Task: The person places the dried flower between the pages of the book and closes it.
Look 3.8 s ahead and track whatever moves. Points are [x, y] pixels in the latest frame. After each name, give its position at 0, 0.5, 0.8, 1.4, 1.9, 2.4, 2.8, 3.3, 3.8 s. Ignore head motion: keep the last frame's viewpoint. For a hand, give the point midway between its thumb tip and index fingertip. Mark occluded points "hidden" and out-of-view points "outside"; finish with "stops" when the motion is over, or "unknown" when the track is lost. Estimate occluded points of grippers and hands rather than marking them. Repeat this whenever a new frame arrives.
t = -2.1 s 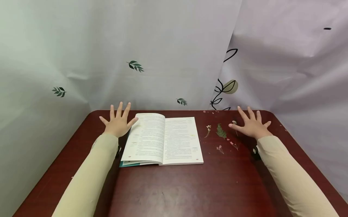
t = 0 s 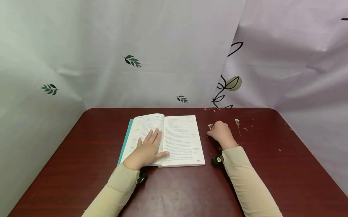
dried white flower sprig: [210, 127] [206, 129] [203, 130] [203, 130] [202, 132] [202, 131] [202, 131] stops

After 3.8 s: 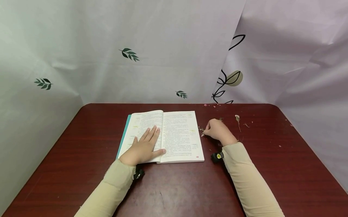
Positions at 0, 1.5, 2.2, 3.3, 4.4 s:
dried white flower sprig: [202, 130] [197, 115] [181, 121] [177, 133] [177, 133]
right hand: [206, 134] [197, 117] [180, 123] [177, 129] [195, 127]

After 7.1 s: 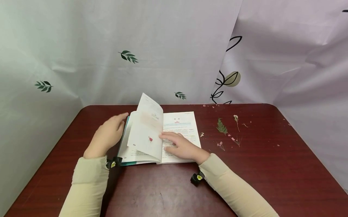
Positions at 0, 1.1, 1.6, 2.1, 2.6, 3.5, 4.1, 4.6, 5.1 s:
pressed green fern leaf: [222, 127] [222, 127] [222, 127] [222, 127] [222, 127] [219, 125] [217, 124] [214, 123] [211, 117]
left hand: [122, 118] [152, 134] [152, 139] [151, 140] unknown
right hand: [158, 143] [162, 145] [175, 134] [195, 123] [216, 122] [222, 133] [221, 131] [217, 127] [213, 123]

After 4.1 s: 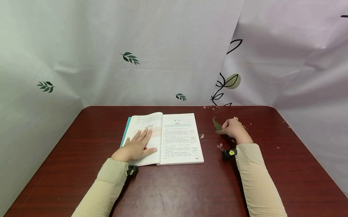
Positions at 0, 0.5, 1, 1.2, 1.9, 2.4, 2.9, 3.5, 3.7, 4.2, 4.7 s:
pressed green fern leaf: [217, 125] [215, 124] [211, 119] [209, 117] [197, 115] [186, 118] [177, 125] [177, 129] [177, 130] stops
right hand: [221, 132] [217, 129] [214, 124] [212, 122] [199, 121] [188, 123] [178, 130] [176, 135] [176, 135] [177, 135] [185, 129]

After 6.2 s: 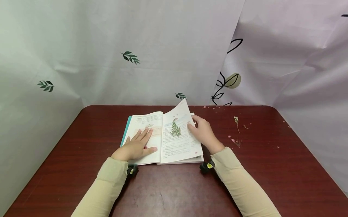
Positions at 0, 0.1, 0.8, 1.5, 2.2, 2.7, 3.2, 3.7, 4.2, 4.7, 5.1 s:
pressed green fern leaf: [176, 128] [175, 129] [166, 131] hidden hidden hidden hidden hidden hidden hidden hidden
right hand: [187, 121] [185, 120] [171, 127] [160, 140] [158, 148] [160, 148] [161, 145] [169, 140] [200, 134] [221, 146] [224, 152]

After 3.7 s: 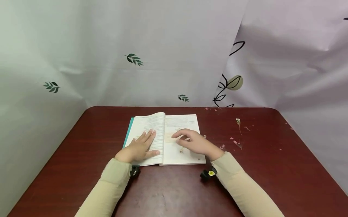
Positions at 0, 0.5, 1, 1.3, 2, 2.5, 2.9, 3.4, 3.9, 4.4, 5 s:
dried pink flower sprig: [222, 147] [222, 147] [222, 147] [222, 148] [222, 148] [221, 146] [220, 143] [216, 136] [211, 134] [199, 134] [186, 128]
right hand: [172, 141] [202, 135] [223, 147] [226, 154] [229, 153] [227, 151] [225, 147] [219, 141] [213, 140] [201, 140] [187, 133]

